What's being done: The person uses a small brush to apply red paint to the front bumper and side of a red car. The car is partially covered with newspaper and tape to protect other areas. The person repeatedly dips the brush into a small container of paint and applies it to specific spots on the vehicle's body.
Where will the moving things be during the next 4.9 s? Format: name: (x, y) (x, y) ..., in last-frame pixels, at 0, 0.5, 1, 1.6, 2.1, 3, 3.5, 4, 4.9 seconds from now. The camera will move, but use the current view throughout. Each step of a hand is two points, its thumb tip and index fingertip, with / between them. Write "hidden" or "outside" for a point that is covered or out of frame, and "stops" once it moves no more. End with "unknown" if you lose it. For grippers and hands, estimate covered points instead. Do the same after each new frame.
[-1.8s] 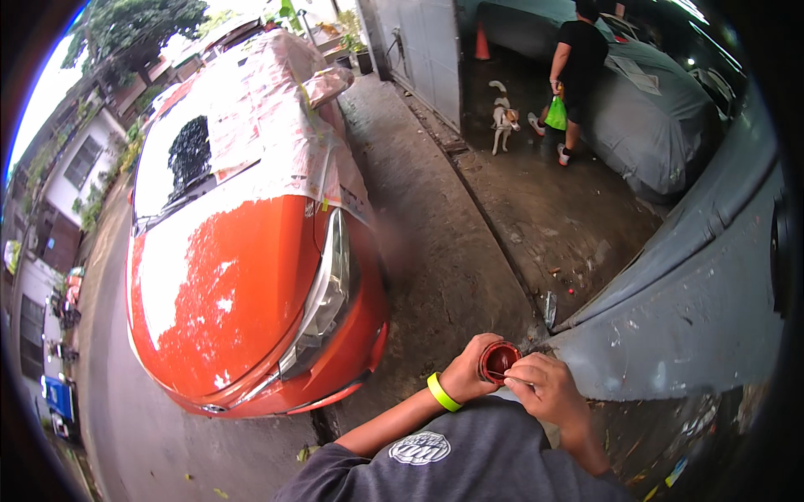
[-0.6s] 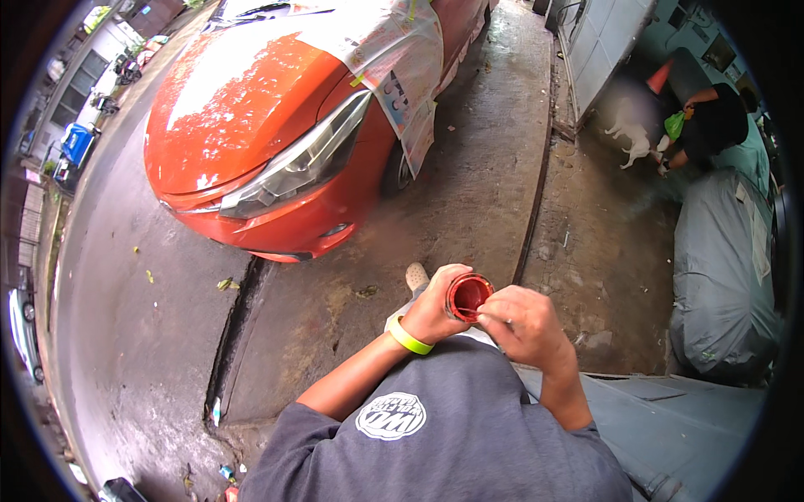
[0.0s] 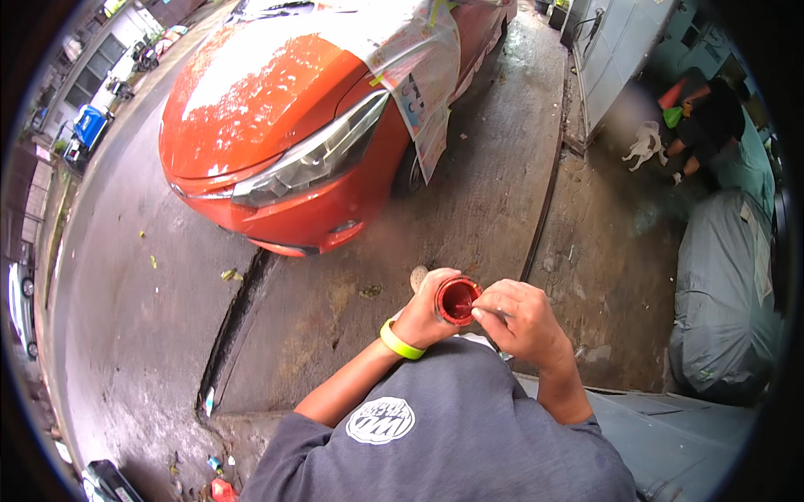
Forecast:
small tin can of red paint: (457, 300) (450, 294) (457, 290) (463, 288) (467, 266) (393, 98) (370, 92) (358, 83) (368, 96)
flat metal stirring stick: (476, 307) (459, 302) (479, 281) (480, 296) (491, 261) (387, 66) (379, 67) (357, 47) (361, 60)
left hand: (469, 323)/(460, 273) (463, 320)/(459, 273) (468, 314)/(462, 264) (469, 310)/(464, 259) (478, 289)/(469, 240) (406, 113)/(391, 86) (382, 102)/(361, 80) (376, 90)/(354, 75) (383, 109)/(366, 82)
right hand: (477, 311)/(479, 302) (466, 309)/(471, 302) (476, 297)/(480, 288) (482, 302)/(484, 289) (491, 271)/(495, 260) (387, 73)/(384, 63) (378, 64)/(380, 70) (356, 48)/(358, 49) (363, 62)/(361, 57)

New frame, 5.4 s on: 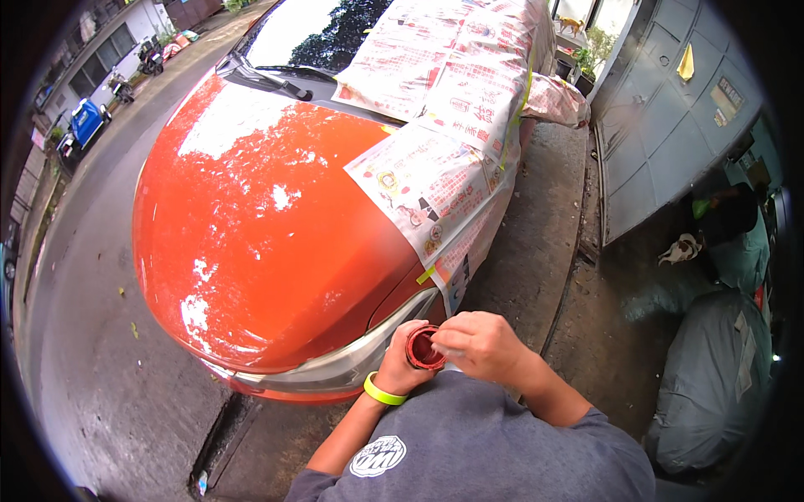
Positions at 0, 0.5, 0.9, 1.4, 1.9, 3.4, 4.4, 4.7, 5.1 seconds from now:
small tin can of red paint: (425, 348) (425, 345) (436, 346) (434, 344) (438, 347) (385, 313) (376, 318) stops
flat metal stirring stick: (441, 349) (441, 342) (448, 359) (443, 347) (448, 348) (402, 277) (388, 270) (383, 270) (380, 270)
left hand: (439, 368)/(424, 324) (442, 363)/(424, 319) (450, 367)/(436, 323) (448, 365)/(430, 319) (451, 365)/(434, 322) (408, 327)/(380, 298) (395, 327)/(366, 307) stops
right hand: (440, 360)/(438, 352) (442, 353)/(440, 345) (450, 361)/(451, 355) (448, 354)/(447, 346) (449, 354)/(450, 347) (399, 262)/(400, 269) (393, 240)/(389, 245) (386, 239)/(383, 244) (380, 239)/(377, 244)

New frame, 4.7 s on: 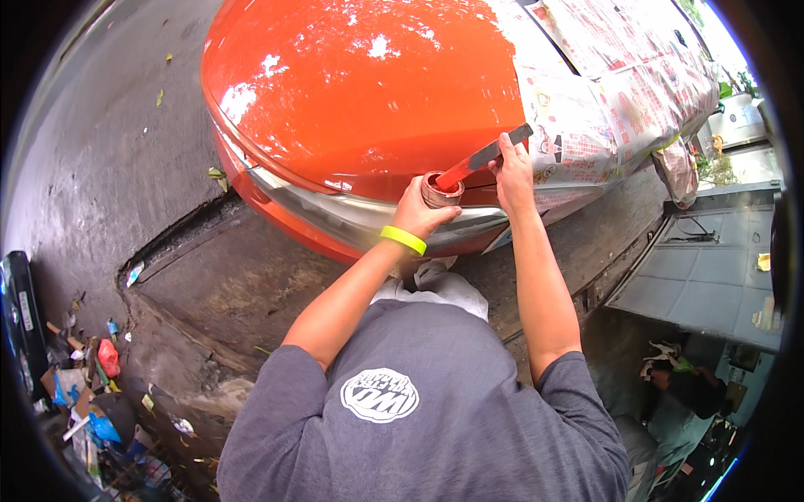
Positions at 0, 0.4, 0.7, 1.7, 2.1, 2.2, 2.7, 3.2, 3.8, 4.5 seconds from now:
small tin can of red paint: (441, 191) (442, 195) (441, 196) (440, 196) (439, 196) (439, 196) (439, 196) (438, 196) (450, 249) (426, 389)
flat metal stirring stick: (481, 158) (479, 155) (475, 153) (466, 156) (464, 159) (464, 159) (464, 159) (463, 159) (479, 223) (452, 409)
left hand: (459, 211)/(438, 179) (460, 212)/(435, 179) (462, 214)/(438, 182) (461, 213)/(436, 180) (460, 213)/(435, 179) (460, 213)/(435, 178) (461, 214)/(435, 180) (460, 213)/(436, 180) (465, 271)/(443, 231) (434, 399)/(426, 375)
right hand: (505, 134)/(498, 136) (500, 130)/(493, 132) (497, 128)/(486, 131) (497, 125)/(486, 123) (495, 125)/(484, 124) (495, 125)/(483, 124) (494, 125)/(483, 125) (494, 124)/(480, 127) (479, 214)/(479, 220) (451, 410)/(450, 407)

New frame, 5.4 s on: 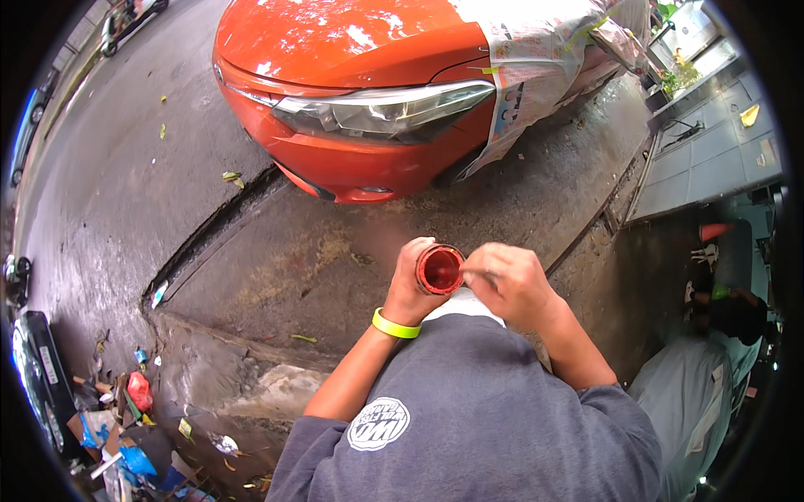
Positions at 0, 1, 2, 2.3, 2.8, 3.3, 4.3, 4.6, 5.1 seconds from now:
small tin can of red paint: (440, 270) (434, 271) (439, 275) (442, 277) (439, 267) (439, 259) (465, 261) (459, 259) (451, 249)
flat metal stirring stick: (471, 272) (453, 290) (459, 300) (468, 291) (467, 290) (473, 272) hidden hidden hidden
left hand: (452, 287)/(432, 242) (454, 286)/(425, 248) (459, 287)/(431, 251) (460, 286)/(433, 251) (460, 280)/(432, 242) (462, 275)/(433, 233) (485, 286)/(463, 235) (482, 281)/(457, 230) (478, 276)/(451, 227)
right hand: (467, 278)/(465, 270) (458, 295)/(457, 289) (469, 295)/(465, 288) (471, 296)/(469, 287) (475, 292)/(469, 282) (478, 281)/(477, 271) (518, 286)/(523, 279) (512, 281)/(518, 275) (499, 285)/(500, 271)

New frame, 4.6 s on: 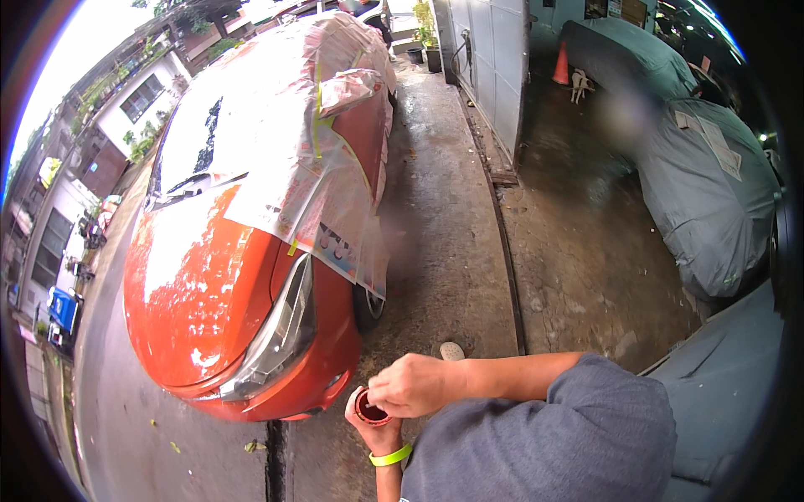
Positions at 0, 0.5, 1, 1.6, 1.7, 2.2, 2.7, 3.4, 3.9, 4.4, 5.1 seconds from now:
small tin can of red paint: (373, 407) (364, 405) (366, 405) (363, 408) (365, 409) (366, 403) (371, 393) (355, 329) (362, 294) (299, 277) (270, 281)
flat metal stirring stick: hidden hidden hidden hidden hidden hidden hidden (350, 311) (350, 279) (289, 251) (266, 250)
left hand: (403, 401)/(354, 393) (397, 402)/(352, 393) (395, 401)/(353, 394) (397, 406)/(349, 396) (398, 407)/(350, 396) (400, 402)/(354, 391) (400, 390)/(357, 377) (384, 326)/(342, 313) (386, 296)/(347, 284) (318, 278)/(286, 272) (281, 273)/(265, 281)
right hand: (383, 410)/(380, 406) (379, 419)/(369, 414) (375, 413)/(368, 409) (371, 416)/(364, 412) (374, 412)/(366, 408) (374, 413)/(365, 408) (372, 391)/(364, 388) (360, 315)/(353, 310) (353, 277)/(346, 272) (288, 253)/(292, 256) (260, 233)/(260, 238)

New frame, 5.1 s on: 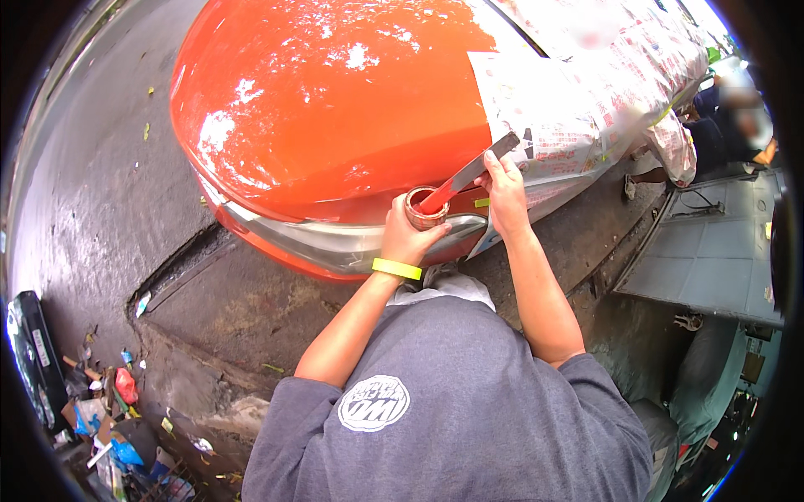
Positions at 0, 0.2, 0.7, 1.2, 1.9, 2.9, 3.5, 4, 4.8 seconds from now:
small tin can of red paint: (426, 210) (423, 211) (411, 212) (406, 208) (401, 209) (402, 208) (404, 208) (401, 207) (394, 202)
flat metal stirring stick: (467, 174) (464, 169) (437, 164) (436, 163) stops
left hand: (450, 226)/(420, 195) (448, 228)/(419, 195) (431, 234)/(408, 198) (424, 231)/(406, 194) (418, 231)/(400, 193) (421, 231)/(402, 193) (423, 232)/(404, 193) (418, 228)/(399, 191) (411, 223)/(393, 185)
right hand: (489, 153)/(478, 153) (483, 146)/(473, 146) (443, 142)/(440, 154) (442, 138)/(438, 152) (439, 141)/(434, 152) stops

